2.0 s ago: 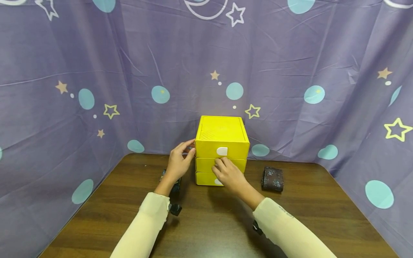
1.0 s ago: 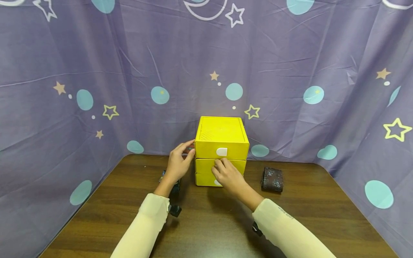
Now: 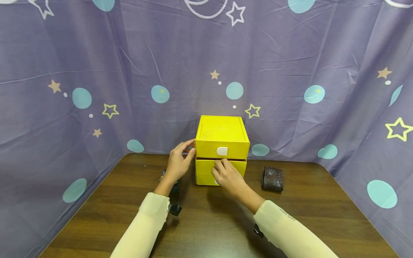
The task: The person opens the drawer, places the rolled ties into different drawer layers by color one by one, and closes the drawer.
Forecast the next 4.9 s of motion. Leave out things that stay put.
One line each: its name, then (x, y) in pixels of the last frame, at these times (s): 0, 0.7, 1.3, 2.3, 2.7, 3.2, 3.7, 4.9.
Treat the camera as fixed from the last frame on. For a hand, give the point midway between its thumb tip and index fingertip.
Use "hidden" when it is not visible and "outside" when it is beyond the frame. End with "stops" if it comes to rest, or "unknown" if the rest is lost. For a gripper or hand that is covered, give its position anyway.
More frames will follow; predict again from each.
yellow plastic drawer with white handle: (221, 168) (221, 169) (221, 170) (221, 171) (221, 172) (221, 173) (221, 174) (222, 178)
right hand: (212, 169) (212, 171) (212, 172) (211, 175) (211, 177) (211, 180) (211, 183) (211, 190)

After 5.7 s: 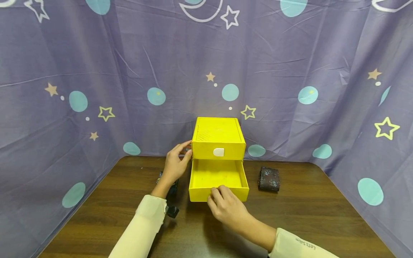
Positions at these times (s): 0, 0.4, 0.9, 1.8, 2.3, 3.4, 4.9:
right hand: (208, 196) (208, 198) (207, 201) (207, 207) (207, 209) (234, 181) (259, 182)

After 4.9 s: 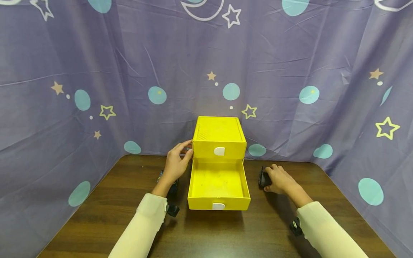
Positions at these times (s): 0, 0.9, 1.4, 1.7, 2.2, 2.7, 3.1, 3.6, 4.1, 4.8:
dark brown floral rolled tie: (268, 178) (268, 175) (268, 175) (268, 175) (268, 171) (269, 161) (269, 154) (266, 152) (257, 159) (238, 166)
right hand: (260, 181) (263, 175) (262, 174) (261, 174) (262, 170) (263, 162) (264, 156) (261, 154) (253, 159) (234, 168)

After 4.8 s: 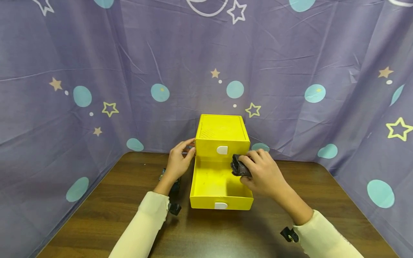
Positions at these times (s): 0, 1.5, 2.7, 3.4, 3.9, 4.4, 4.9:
dark brown floral rolled tie: (242, 166) (225, 174) (224, 180) (225, 175) stops
right hand: (237, 167) (217, 176) (216, 185) (213, 177) (206, 195) (203, 212) (209, 213)

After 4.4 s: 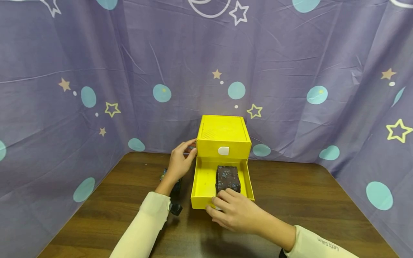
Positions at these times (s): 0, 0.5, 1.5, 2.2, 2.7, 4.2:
yellow plastic drawer with white handle: (222, 186) (222, 186) (223, 184) (223, 183) (224, 181) (223, 177)
right hand: (204, 213) (210, 214) (213, 202) (213, 200) (214, 196) (213, 186)

